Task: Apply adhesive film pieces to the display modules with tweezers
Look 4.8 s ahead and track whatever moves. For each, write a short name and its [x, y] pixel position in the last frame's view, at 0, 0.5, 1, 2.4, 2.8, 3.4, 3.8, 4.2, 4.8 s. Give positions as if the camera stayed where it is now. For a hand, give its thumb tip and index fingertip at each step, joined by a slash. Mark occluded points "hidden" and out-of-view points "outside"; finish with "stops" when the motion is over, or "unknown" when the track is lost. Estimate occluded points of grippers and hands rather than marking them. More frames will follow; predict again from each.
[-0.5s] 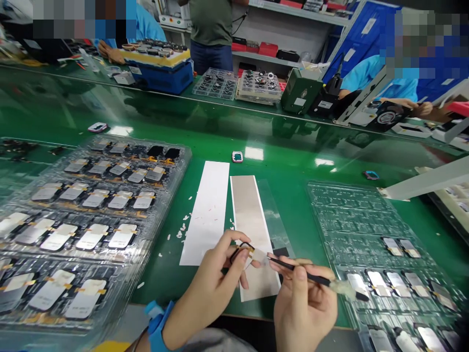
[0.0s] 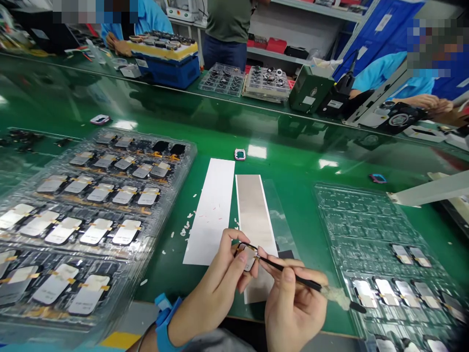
black tweezers with taped handle: [309, 284] [309, 282] [319, 290] hidden hidden [288, 278] [301, 285] [272, 319] [240, 277]
small display module with orange flex cable: [247, 256] [246, 257] [236, 257] [143, 145] hidden hidden hidden [128, 142] [128, 142]
small display module with orange flex cable: [160, 147] [160, 147] [160, 147] [160, 147] [160, 147] [163, 147] [159, 144] [203, 289] [217, 254]
left hand: [244, 246]/[250, 248] [244, 247]/[250, 251] [246, 247]/[240, 250] [145, 136]/[141, 131] [148, 152]/[147, 143] [170, 141]/[166, 135] [162, 149]/[165, 147] [211, 291]/[213, 290] [229, 249]/[233, 252]
right hand: [290, 267]/[294, 274] [288, 266]/[293, 273] [297, 271]/[304, 276] unknown

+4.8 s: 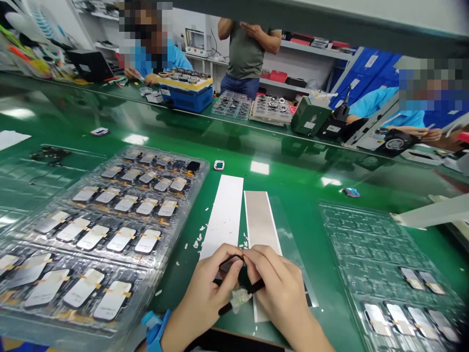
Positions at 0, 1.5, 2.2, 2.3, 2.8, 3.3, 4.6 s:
black tweezers with taped handle: [253, 289] [260, 282] [268, 251] [271, 271] [270, 263] [267, 253] [268, 261]
left hand: [242, 262]/[245, 265] [236, 258]/[240, 258] [229, 256]/[229, 256] [233, 257]/[236, 257] [233, 258]/[237, 258] [234, 260]/[229, 266] [230, 255]/[231, 261]
right hand: [256, 261]/[241, 253] [249, 257]/[240, 251] [252, 251]/[248, 253] [250, 252]/[245, 251] [257, 246]/[248, 248] [237, 253]/[241, 262] [237, 256]/[237, 264]

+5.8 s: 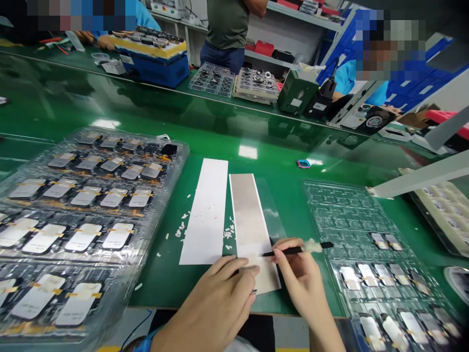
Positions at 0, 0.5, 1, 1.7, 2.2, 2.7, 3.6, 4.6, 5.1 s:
black tweezers with taped handle: [297, 249] [297, 253] [310, 254] [292, 255] [293, 244] [275, 248] [274, 239] [285, 271] [275, 270]
small display module with orange flex cable: [251, 290] [253, 292] [252, 286] hidden hidden hidden hidden [235, 253] [233, 250]
left hand: [250, 291]/[265, 280] [247, 291]/[257, 288] [251, 287]/[265, 273] [250, 290]/[263, 281] [247, 290]/[259, 287] [246, 291]/[260, 285] [245, 289]/[255, 291] [230, 241]/[238, 244] [230, 241]/[233, 244]
right hand: [277, 253]/[278, 255] [275, 254]/[273, 257] [289, 249]/[290, 250] [274, 253]/[274, 254] [278, 245]/[282, 246] [268, 239]/[276, 242] [262, 239]/[269, 241] [271, 260]/[276, 267] [262, 257]/[267, 265]

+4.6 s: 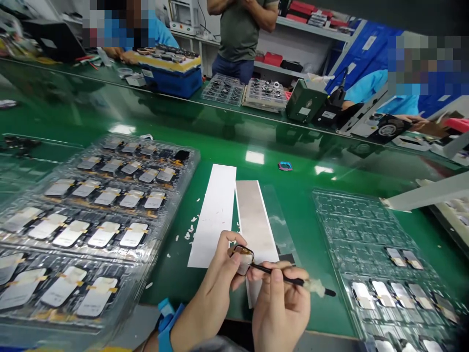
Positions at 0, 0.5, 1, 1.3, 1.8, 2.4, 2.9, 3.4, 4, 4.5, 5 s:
black tweezers with taped handle: [293, 281] [283, 279] [279, 277] [280, 277] [279, 284] [280, 286] [324, 281] [320, 281] [295, 272] hidden hidden
small display module with orange flex cable: [243, 259] [241, 256] [239, 255] [239, 254] [236, 255] [236, 254] [232, 250] [235, 256] [137, 157] [162, 154] hidden
left hand: [238, 246]/[245, 250] [238, 247]/[240, 250] [238, 246]/[239, 248] [238, 246]/[240, 248] [239, 246]/[236, 249] [238, 245]/[235, 248] [229, 245]/[230, 240] [231, 244]/[234, 251] [159, 166]/[156, 169] [166, 148]/[163, 143] [191, 153]/[187, 146]
right hand: [279, 268]/[284, 276] [269, 265]/[274, 273] [267, 265]/[271, 272] [267, 264]/[272, 271] [264, 269]/[270, 278] [262, 270]/[268, 279] [306, 264]/[316, 270] [300, 263]/[310, 270] [288, 266]/[303, 275] unknown

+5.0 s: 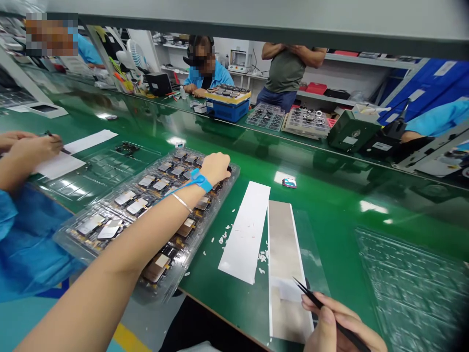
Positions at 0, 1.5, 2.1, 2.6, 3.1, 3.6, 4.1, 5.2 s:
black tweezers with taped handle: hidden [280, 304] [280, 284] [281, 252] [280, 258] [281, 263] [279, 263] [324, 304]
small display module with orange flex cable: [229, 169] [250, 269] [248, 267] [241, 260] [244, 264] [244, 261] [245, 262] hidden
left hand: [234, 169]/[231, 162] [260, 267]/[261, 273] [258, 265]/[258, 272] [247, 252]/[244, 258] [251, 260]/[246, 263] [248, 258]/[248, 262] [249, 257]/[247, 261] [263, 332]/[276, 343]

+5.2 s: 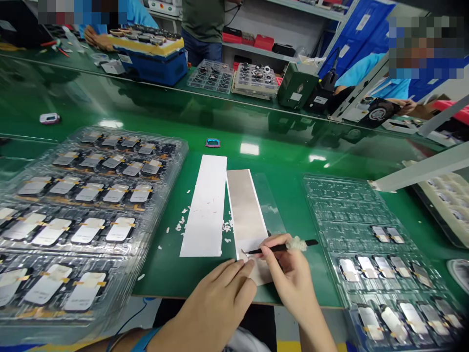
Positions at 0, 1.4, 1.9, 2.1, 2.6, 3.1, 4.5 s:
black tweezers with taped handle: [281, 247] [287, 261] [286, 260] [293, 264] [278, 267] [280, 268] [290, 270]
small display module with orange flex cable: hidden [230, 244] [230, 245] [227, 244] [104, 274] [159, 145] [153, 148]
left hand: [235, 291]/[248, 293] [228, 232]/[236, 239] [227, 234]/[233, 240] [231, 234]/[229, 240] [145, 252]/[151, 258] [162, 136]/[159, 135] unknown
right hand: [265, 249]/[264, 247] [272, 250]/[277, 255] [270, 249]/[276, 254] [278, 251]/[283, 254] [270, 255]/[283, 259] [269, 257]/[280, 260] [267, 259]/[273, 252]

